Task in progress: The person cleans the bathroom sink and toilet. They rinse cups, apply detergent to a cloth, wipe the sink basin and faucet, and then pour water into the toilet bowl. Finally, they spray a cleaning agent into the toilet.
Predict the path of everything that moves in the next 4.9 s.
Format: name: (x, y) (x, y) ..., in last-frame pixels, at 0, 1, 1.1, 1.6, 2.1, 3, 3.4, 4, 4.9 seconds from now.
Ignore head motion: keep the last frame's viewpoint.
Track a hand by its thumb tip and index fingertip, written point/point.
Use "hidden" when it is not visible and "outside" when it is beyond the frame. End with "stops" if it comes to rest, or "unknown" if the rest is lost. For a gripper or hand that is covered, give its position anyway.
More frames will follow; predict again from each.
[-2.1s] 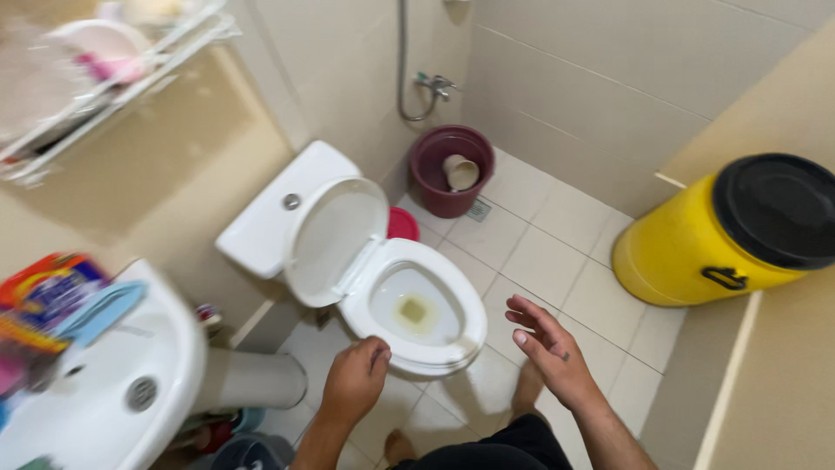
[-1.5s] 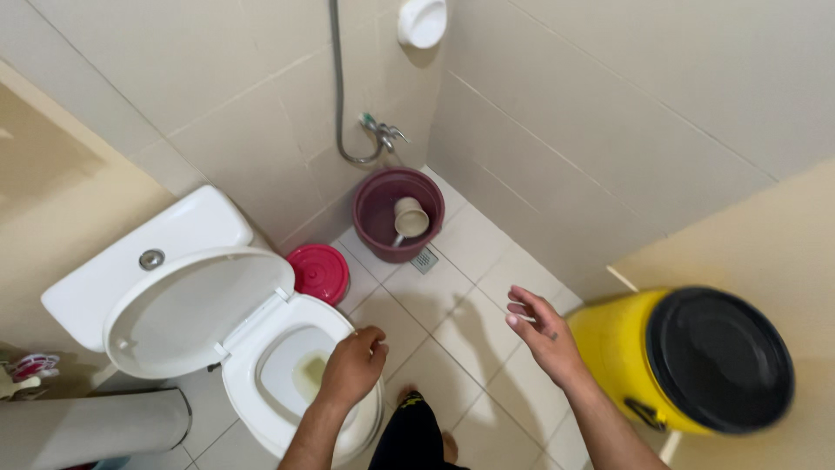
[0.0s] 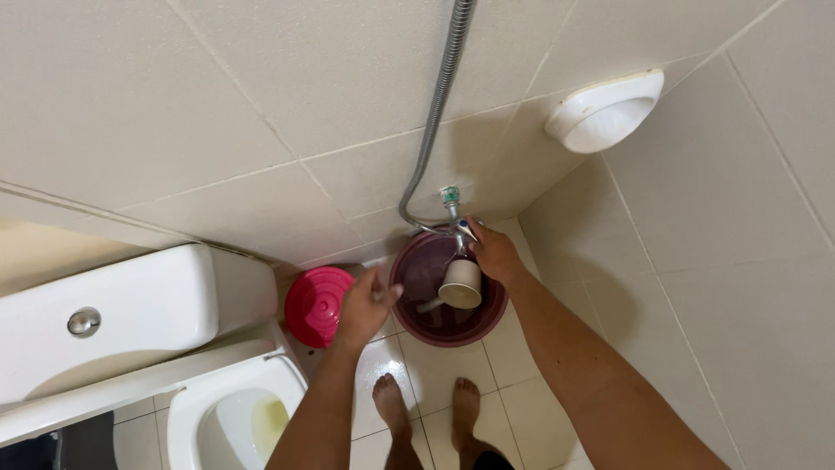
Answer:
chrome tap handle with blue dot: (466, 228) (473, 222) (474, 221) (483, 222) (475, 215) stops
left hand: (398, 290)/(382, 275) (417, 268)/(396, 237) (416, 269)/(395, 238) (415, 274)/(395, 244) (409, 289)/(389, 260) outside outside outside outside
right hand: (470, 243)/(468, 214) (483, 236)/(475, 210) (485, 235)/(477, 211) (493, 238)/(487, 215) (493, 245)/(498, 227) outside/(254, 428) outside outside outside

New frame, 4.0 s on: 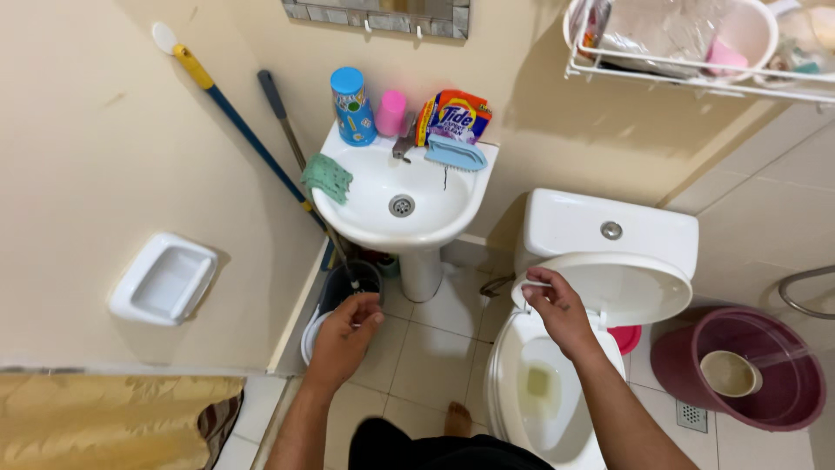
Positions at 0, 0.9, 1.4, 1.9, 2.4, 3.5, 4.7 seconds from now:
orange Tide detergent packet: (454, 117) (447, 120) (463, 115) (579, 182) (591, 197) (591, 205) (591, 205)
light blue scrub brush: (455, 154) (455, 154) (455, 154) (454, 157) (460, 150) (537, 209) (537, 209)
thin black string: (445, 178) (445, 178) (445, 178) (445, 178) (445, 178) (445, 178) (414, 174)
left hand: (382, 320)/(381, 302) (424, 114)/(425, 109) (441, 93)/(440, 85) (442, 149)/(456, 134) (444, 141)/(458, 135) (501, 198)/(502, 204) (407, 161)/(410, 164)
right hand: (526, 291)/(528, 273) (456, 171)/(463, 159) (480, 144)/(483, 118) (611, 188)/(607, 192) (616, 208)/(622, 209) (632, 228)/(659, 222) (418, 166)/(416, 166)

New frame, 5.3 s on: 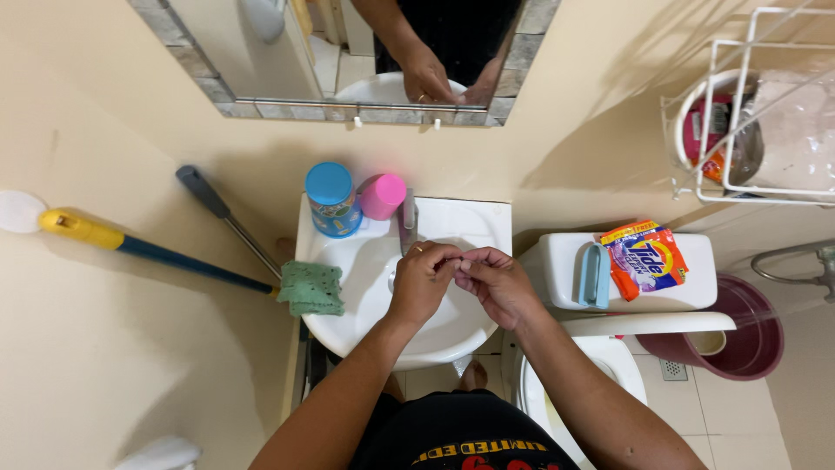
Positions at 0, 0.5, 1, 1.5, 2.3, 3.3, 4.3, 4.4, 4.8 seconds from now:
small pink cup: (382, 196) (382, 196) (382, 196) (382, 196) (382, 196) hidden (346, 171) (349, 163) (384, 177)
small clear spray bottle: hidden hidden hidden hidden hidden hidden (393, 190) (398, 182) (470, 185)
thin black string: (458, 262) (479, 273) (491, 275) (501, 231) (491, 202) stops
left hand: (456, 262)/(459, 255) (474, 276)/(475, 270) (481, 281)/(485, 275) (456, 286)/(463, 269) (345, 251)/(328, 243) (404, 192)/(401, 188) (334, 196)/(321, 142) (336, 191)/(319, 136) (378, 183)/(376, 142)
right hand: (467, 261)/(466, 257) (486, 273)/(479, 273) (486, 277)/(485, 271) (500, 233)/(499, 228) (419, 227)/(439, 207) (402, 281)/(401, 280) (400, 185)/(398, 162) (402, 178)/(407, 158) (485, 176)/(495, 145)

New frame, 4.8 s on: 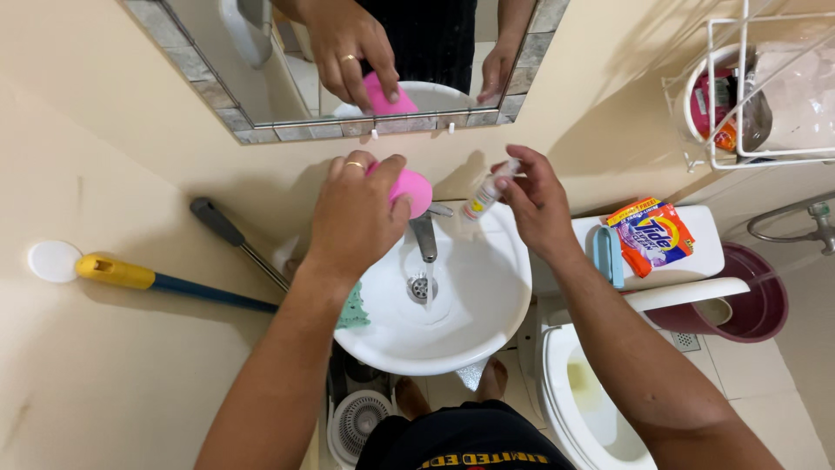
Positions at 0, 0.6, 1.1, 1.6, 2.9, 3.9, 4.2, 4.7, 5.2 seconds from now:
small pink cup: (404, 192) (436, 186) (443, 307) (424, 290) (449, 296) (453, 290) (474, 287) (490, 298) (443, 299)
tall blue printed cup: (358, 217) (358, 217) (358, 217) (358, 217) (358, 217) (352, 258) (401, 292) (448, 297) (441, 296)
small clear spray bottle: (488, 192) (531, 216) (501, 257) (472, 281) hidden (469, 276) (494, 273) (528, 301) (512, 296)
left hand: (405, 200)/(401, 160) (440, 178)/(420, 145) (460, 287)/(458, 288) (429, 280)/(417, 262) (430, 264)/(434, 265) (293, 245)/(313, 244) (371, 271)/(354, 259) (410, 283)/(427, 292) (410, 276)/(413, 280)
right hand: (502, 182)/(509, 150) (542, 212)/(548, 186) (508, 252)/(508, 228) (479, 273)/(476, 252) (443, 299)/(452, 266) (448, 293)/(453, 271) (467, 281)/(473, 263) (492, 256)/(493, 271) (464, 289)/(469, 273)

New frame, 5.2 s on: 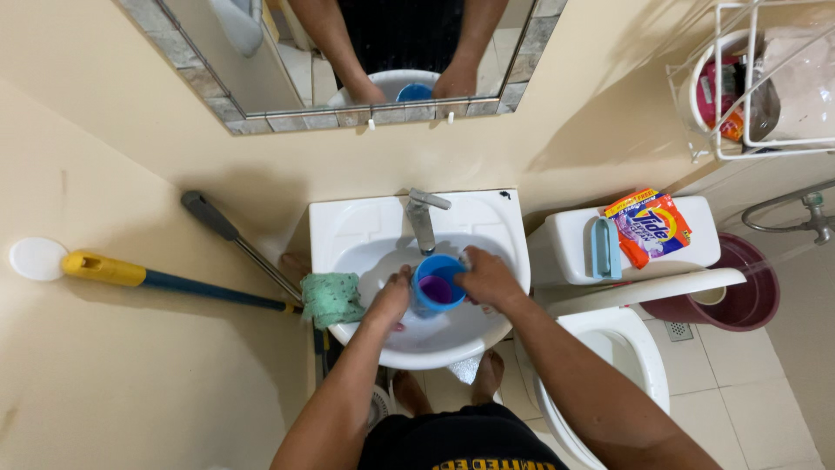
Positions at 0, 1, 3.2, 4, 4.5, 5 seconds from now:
small pink cup: (438, 289) (432, 272) (436, 291) (453, 272) (429, 278) hidden
tall blue printed cup: (437, 286) (428, 274) (433, 288) (450, 270) (437, 284) (429, 285)
small clear spray bottle: (508, 283) (476, 273) hidden hidden hidden hidden
metal faucet lever: (429, 200) (429, 200) (429, 200) (419, 196) (411, 204) (411, 204)
left hand: (404, 267)/(408, 271) (417, 302)/(420, 307) (420, 315)/(417, 324) (435, 213)/(437, 198) (424, 330)/(426, 317) (429, 319)/(427, 308)
right hand: (460, 278)/(464, 262) (450, 253)/(457, 253) (801, 203)/outside (457, 308)/(455, 244) (454, 315)/(444, 254) (443, 319)/(428, 260)

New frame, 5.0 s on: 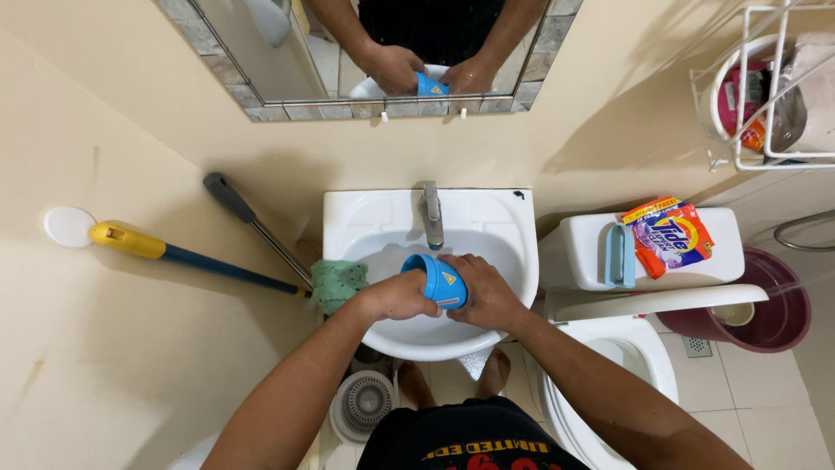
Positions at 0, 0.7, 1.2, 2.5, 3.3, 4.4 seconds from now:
tall blue printed cup: (441, 282) (393, 278) (422, 258) (450, 252) (334, 286) (325, 327)
left hand: (439, 316)/(438, 305) (438, 257)/(436, 249) (447, 257)/(444, 240) (502, 220)/(490, 216) (368, 245)/(358, 248) (366, 278)/(357, 281)
right hand: (453, 317)/(442, 257) (464, 247)/(457, 206) (462, 258)/(465, 210) (492, 244)/(490, 208) (442, 289)/(449, 244) (362, 308)/(357, 282)

